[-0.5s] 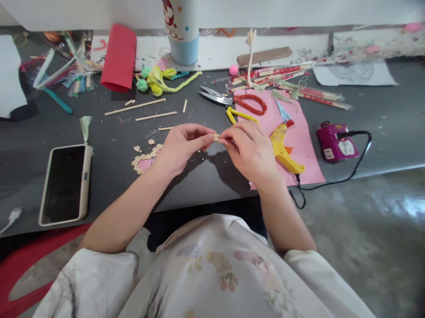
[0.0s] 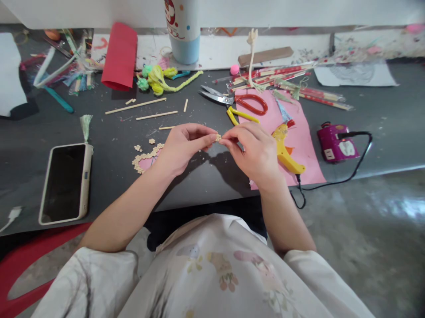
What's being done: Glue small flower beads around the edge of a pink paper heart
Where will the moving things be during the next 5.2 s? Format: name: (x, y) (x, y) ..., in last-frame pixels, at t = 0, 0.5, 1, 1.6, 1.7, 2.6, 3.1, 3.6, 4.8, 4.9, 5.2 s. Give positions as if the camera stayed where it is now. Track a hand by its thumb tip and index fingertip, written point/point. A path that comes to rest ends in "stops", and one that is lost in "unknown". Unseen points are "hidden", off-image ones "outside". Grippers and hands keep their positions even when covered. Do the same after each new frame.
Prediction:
left hand: (223, 138)/(217, 135) (224, 136)/(216, 132) (225, 138)/(217, 134) (226, 136)/(217, 135) (226, 136)/(218, 136) (228, 139)/(214, 136) (223, 141)/(224, 138) (223, 142)/(224, 142) (221, 139)/(221, 138) stops

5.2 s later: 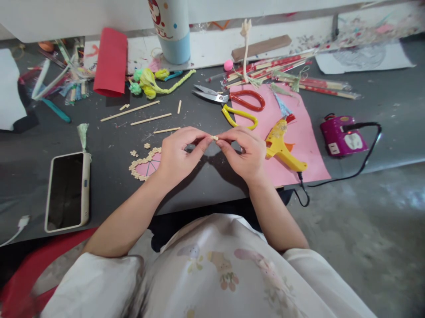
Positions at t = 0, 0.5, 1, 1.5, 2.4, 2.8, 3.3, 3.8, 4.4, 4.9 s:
right hand: (218, 141)/(215, 142) (220, 141)/(218, 144) (218, 142)/(216, 145) (214, 145)/(215, 148) (217, 143)/(216, 145) (242, 126)/(237, 130) (221, 142)/(223, 143) (213, 146)/(212, 139) (216, 142)/(220, 144) (222, 139)/(225, 141)

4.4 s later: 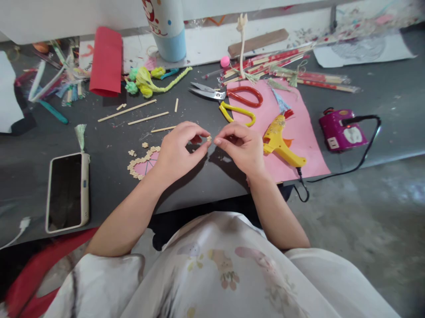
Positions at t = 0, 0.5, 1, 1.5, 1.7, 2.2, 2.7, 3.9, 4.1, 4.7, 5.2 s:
small cream flower bead: (209, 139) (210, 140) (208, 139) (209, 141) (209, 139) (185, 119) (189, 122) (195, 126) (201, 132) (211, 138) (212, 137)
left hand: (209, 142)/(208, 139) (210, 143)/(209, 141) (205, 141)/(208, 138) (206, 144)/(211, 140) (205, 142)/(210, 139) (184, 122)/(186, 121) (187, 125)/(191, 122) (192, 130)/(196, 126) (199, 135)/(202, 131) (215, 141)/(211, 137) (217, 143)/(211, 138)
right hand: (213, 139)/(217, 142) (218, 136)/(222, 138) (212, 140)/(209, 139) (212, 140)/(211, 142) (216, 138)/(217, 141) (231, 124)/(231, 137) (226, 133)/(221, 126) (224, 132)/(223, 125) (217, 139)/(213, 129) (212, 141)/(211, 137) (213, 142)/(213, 138)

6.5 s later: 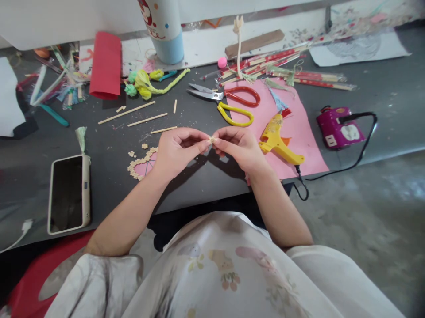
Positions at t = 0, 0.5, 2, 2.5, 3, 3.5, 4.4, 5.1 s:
small cream flower bead: (211, 140) (210, 136) (211, 138) (212, 139) (212, 139) (212, 137) (213, 140) (203, 150)
pink paper heart with bead border: (145, 164) (145, 164) (145, 164) (145, 164) (145, 164) (145, 164) (145, 164) (153, 176)
left hand: (212, 142)/(209, 141) (213, 140)/(208, 134) (211, 140)/(208, 135) (212, 141)/(211, 137) (211, 142)/(212, 137) (211, 141)/(212, 137) (209, 143)/(213, 142) (166, 147)/(169, 146)
right hand: (211, 141)/(212, 143) (213, 138)/(212, 136) (209, 142)/(210, 137) (210, 144)/(212, 139) (210, 143)/(212, 139) (209, 143)/(212, 138) (211, 144)/(209, 138) (203, 155)/(201, 148)

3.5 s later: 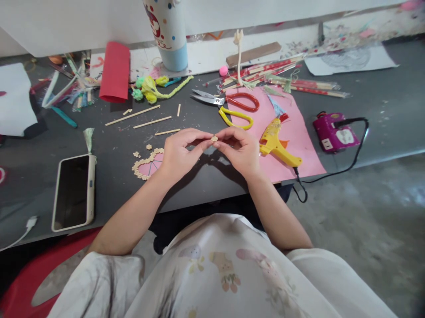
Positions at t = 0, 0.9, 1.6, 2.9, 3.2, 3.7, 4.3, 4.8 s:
small cream flower bead: (214, 139) (216, 141) (206, 150) (170, 181) (160, 165) (172, 162) (175, 161) (173, 164)
pink paper heart with bead border: (150, 164) (150, 164) (157, 175) (152, 171) (153, 170) (158, 164) (161, 162) (159, 165)
left hand: (213, 142)/(214, 138) (211, 144)/(215, 143) (170, 147)/(173, 146) (150, 187)/(155, 182) (149, 184)/(154, 181) (163, 174)/(161, 173) (159, 171)/(162, 174) (147, 160)/(149, 163)
right hand: (211, 143)/(215, 139) (213, 145)/(212, 140) (205, 156)/(203, 149) (172, 183)/(166, 182) (158, 168)/(156, 165) (171, 166)/(170, 164) (174, 165)/(173, 163) (173, 167)/(170, 167)

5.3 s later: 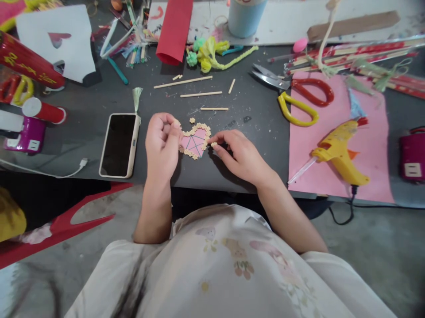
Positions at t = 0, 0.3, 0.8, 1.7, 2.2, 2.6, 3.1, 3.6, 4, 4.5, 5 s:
small cream flower bead: (214, 144) (212, 145) (207, 156) (197, 171) stops
left hand: (180, 119)/(176, 125) (176, 138)/(176, 138) (189, 161)/(192, 156) (188, 159)/(194, 150) (194, 162)/(197, 154) (195, 160)/(196, 156) (195, 150)/(198, 150) (194, 154)/(196, 155) (199, 175)/(202, 170) (189, 166)/(194, 162) (192, 166)/(197, 163)
right hand: (216, 147)/(210, 145) (214, 149)/(210, 147) (209, 159)/(205, 157) (201, 161)/(201, 158) (201, 157)/(203, 161) (212, 150)/(212, 154) (213, 146)/(219, 150) (202, 156)/(201, 156) (203, 172)/(202, 176) (276, 134)/(282, 136) (287, 130)/(278, 124)

